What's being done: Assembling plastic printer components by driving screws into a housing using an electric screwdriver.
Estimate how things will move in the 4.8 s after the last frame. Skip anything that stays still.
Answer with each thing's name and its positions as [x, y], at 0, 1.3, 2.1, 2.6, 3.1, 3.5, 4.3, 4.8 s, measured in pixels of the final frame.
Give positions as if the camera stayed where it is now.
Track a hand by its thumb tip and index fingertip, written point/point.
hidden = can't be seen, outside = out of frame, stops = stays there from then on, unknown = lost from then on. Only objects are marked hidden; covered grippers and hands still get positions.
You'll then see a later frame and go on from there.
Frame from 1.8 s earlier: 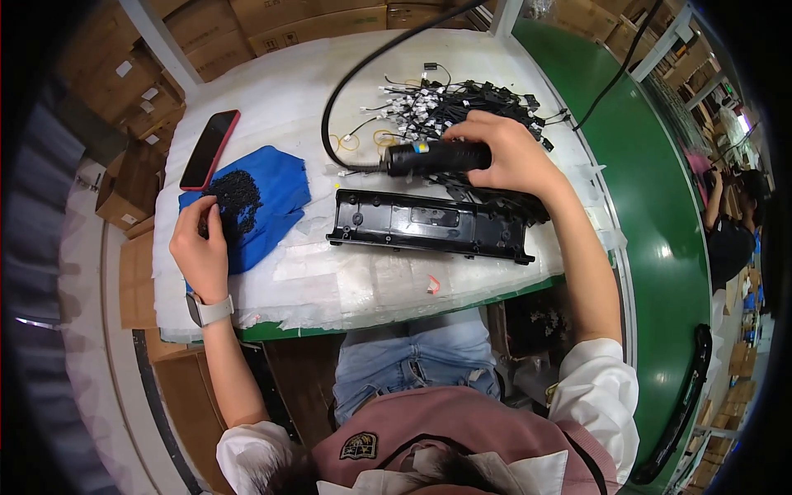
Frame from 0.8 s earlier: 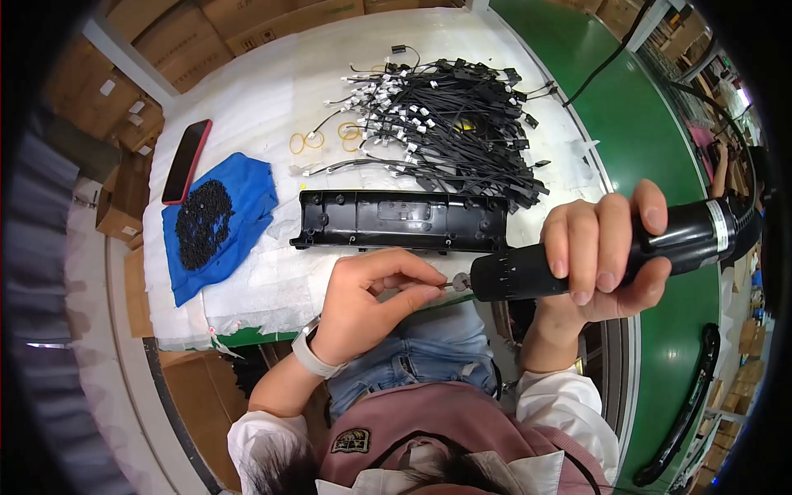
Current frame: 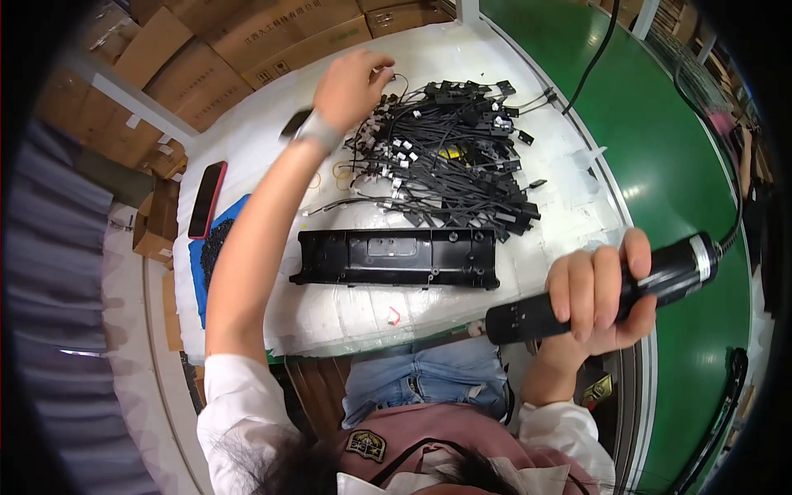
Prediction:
black electric screwdriver: [596, 295] [594, 337] [574, 353] [566, 359] [531, 352] [345, 197] [330, 177] [347, 158]
black cable with small module and white connector: [396, 77] [303, 90] [312, 86] [337, 145] [381, 243] stops
small black screw: [453, 335] [467, 359] [450, 353] [438, 355] hidden hidden hidden hidden
left hand: [393, 86]/[393, 72] [304, 87]/[302, 81] [292, 72]/[288, 71] [293, 57]/[288, 54] [384, 241]/[381, 233] [392, 248]/[386, 240] stops
right hand: [651, 299]/[640, 260] [629, 372]/[634, 323] [574, 418]/[585, 371] [564, 425]/[572, 380] [561, 460]/[552, 408] [385, 203]/[361, 130] [313, 160]/[348, 120] [315, 183]/[344, 154]

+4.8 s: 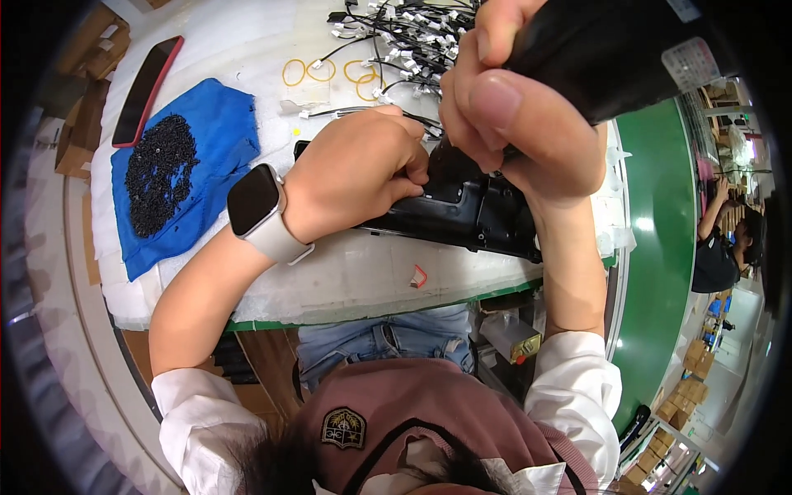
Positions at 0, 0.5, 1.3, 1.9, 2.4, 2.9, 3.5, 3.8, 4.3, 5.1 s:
black electric screwdriver: [551, 77] [625, 141] [635, 153] [634, 195] [626, 191] [605, 157] [564, 74] [559, 79] [517, 53] [726, 294]
long black plastic housing: [421, 204] [421, 204] [421, 204] [421, 204] [421, 204] [421, 204] [411, 193] [410, 193] [411, 191] outside
black cable with small module and white connector: [439, 189] [404, 207] [404, 207] hidden hidden hidden [420, 191] [419, 192] [425, 192] outside
small black screw: hidden hidden hidden [397, 206] [392, 201] [379, 236] [386, 194] [390, 193] hidden hidden
left hand: [411, 189]/[411, 180] [246, 133]/[242, 127] [139, 160]/[137, 158] [382, 215]/[383, 203] [377, 211]/[373, 199] [388, 216]/[382, 182] [383, 244]/[379, 207] [383, 246]/[380, 205] [385, 236]/[375, 209] outside
right hand: [455, 81]/[488, 53] [678, 135]/[639, 60] [693, 145]/[662, 63] [745, 222]/[737, 142] [740, 213]/[729, 133] [732, 135]/[696, 58] [513, 34]/[495, 7] [486, 36]/[493, 18] [408, 26]/[430, 38] [755, 306]/[762, 260]

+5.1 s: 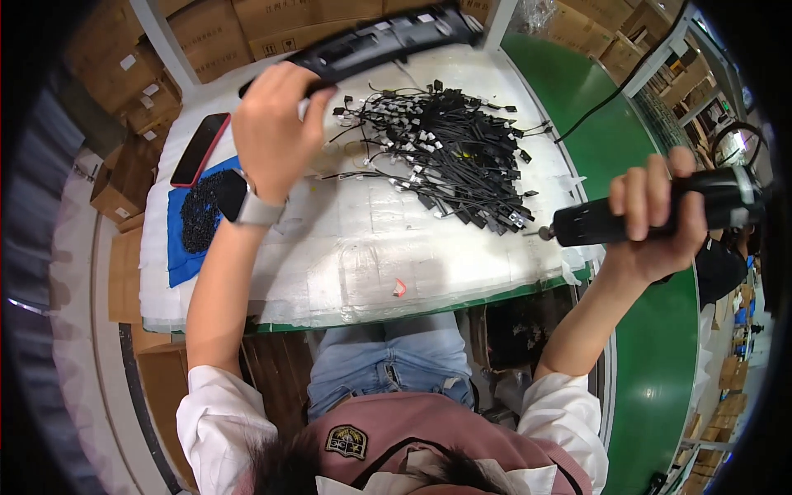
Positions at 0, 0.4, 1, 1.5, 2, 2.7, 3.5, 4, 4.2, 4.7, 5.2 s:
black electric screwdriver: [650, 210] [569, 172] [562, 192] stops
long black plastic housing: [365, 47] [280, 58] [286, 84] [261, 117] [253, 129] [126, 395] [216, 361] [220, 355] [220, 355] hidden hidden
black cable with small module and white connector: [377, 40] [326, 69] [334, 90] [324, 100] [317, 90] hidden hidden hidden hidden hidden hidden
left hand: [326, 92]/[313, 87] [264, 101]/[261, 107] [247, 129]/[270, 116] [230, 161]/[252, 136] [213, 160]/[232, 131] [139, 415]/[136, 402] [213, 381]/[222, 381] [285, 368]/[288, 366] [285, 361]/[287, 361] [240, 343]/[244, 343] [438, 326]/[459, 292]
right hand: [689, 201]/[672, 161] [548, 185]/[565, 169] [434, 117]/[435, 92] [363, 143]/[356, 130] [364, 135]/[366, 128] [388, 106]/[375, 89] [314, 259]/[287, 255] [288, 289]/[269, 288] [291, 290]/[271, 288] [282, 302]/[276, 298] [401, 98]/[410, 82]

